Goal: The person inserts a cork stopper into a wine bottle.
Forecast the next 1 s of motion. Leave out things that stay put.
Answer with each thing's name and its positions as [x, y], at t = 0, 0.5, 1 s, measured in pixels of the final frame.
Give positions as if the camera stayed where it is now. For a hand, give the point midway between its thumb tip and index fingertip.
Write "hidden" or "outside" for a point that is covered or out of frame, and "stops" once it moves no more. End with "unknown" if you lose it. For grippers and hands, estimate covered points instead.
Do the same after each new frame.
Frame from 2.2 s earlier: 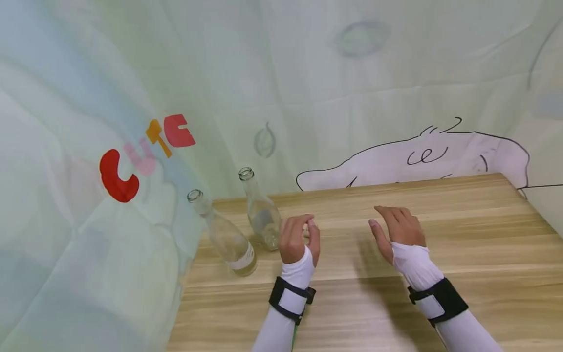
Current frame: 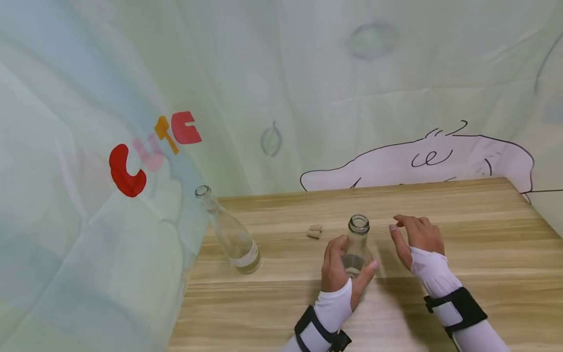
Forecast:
clear glass bottle with dark label: [355, 252] [356, 252] [352, 265]
left hand: [353, 249] [353, 249] [312, 252]
right hand: [381, 221] [349, 207] [311, 222]

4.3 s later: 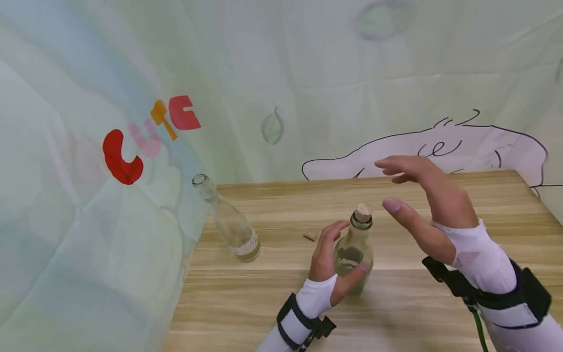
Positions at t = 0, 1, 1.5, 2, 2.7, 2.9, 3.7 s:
right hand: [372, 181] [344, 209] [344, 220] [343, 221] [343, 221] [342, 223] [338, 229]

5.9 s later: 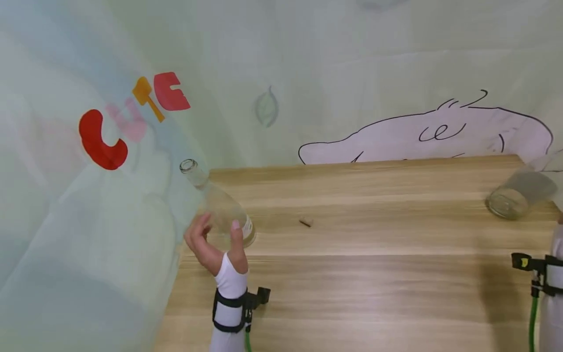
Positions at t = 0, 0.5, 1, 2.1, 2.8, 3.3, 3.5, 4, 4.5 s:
clear glass bottle with white label: [223, 207] [222, 207] [225, 206] [341, 247] [342, 245] [340, 253] stops
tan cork stopper: [306, 221] [306, 221] [306, 221] [306, 221] [306, 221] [306, 221] [306, 221] [307, 221] [332, 198]
left hand: [217, 217] [217, 195] [222, 197] [339, 242] [338, 242] [288, 245] [273, 243] [273, 244] [284, 241]

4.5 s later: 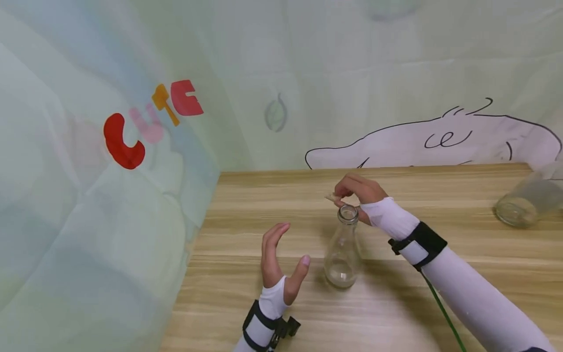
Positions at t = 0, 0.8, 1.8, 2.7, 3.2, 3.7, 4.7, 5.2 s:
tan cork stopper: [333, 198] [360, 196] [335, 209] [335, 209] [349, 207] [349, 206] [344, 210] [345, 210]
left hand: [287, 240] [306, 239] [311, 242] [312, 243] [331, 239] [343, 238] stops
right hand: [325, 199] [358, 201] [340, 211] [335, 213] [353, 167] [336, 179] [330, 216] [330, 217]

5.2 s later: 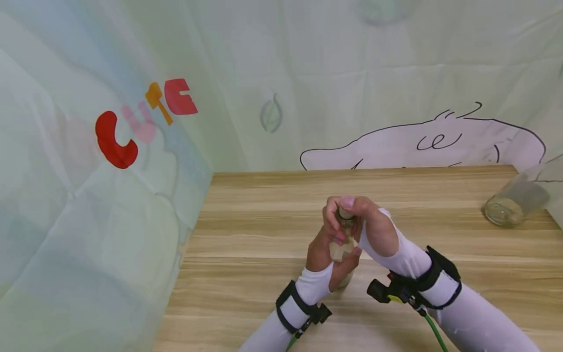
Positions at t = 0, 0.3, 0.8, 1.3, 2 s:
tan cork stopper: [346, 210] [346, 210] [346, 210] [348, 207] [376, 196]
right hand: [328, 217] [328, 217] [329, 217] [315, 228] [330, 219]

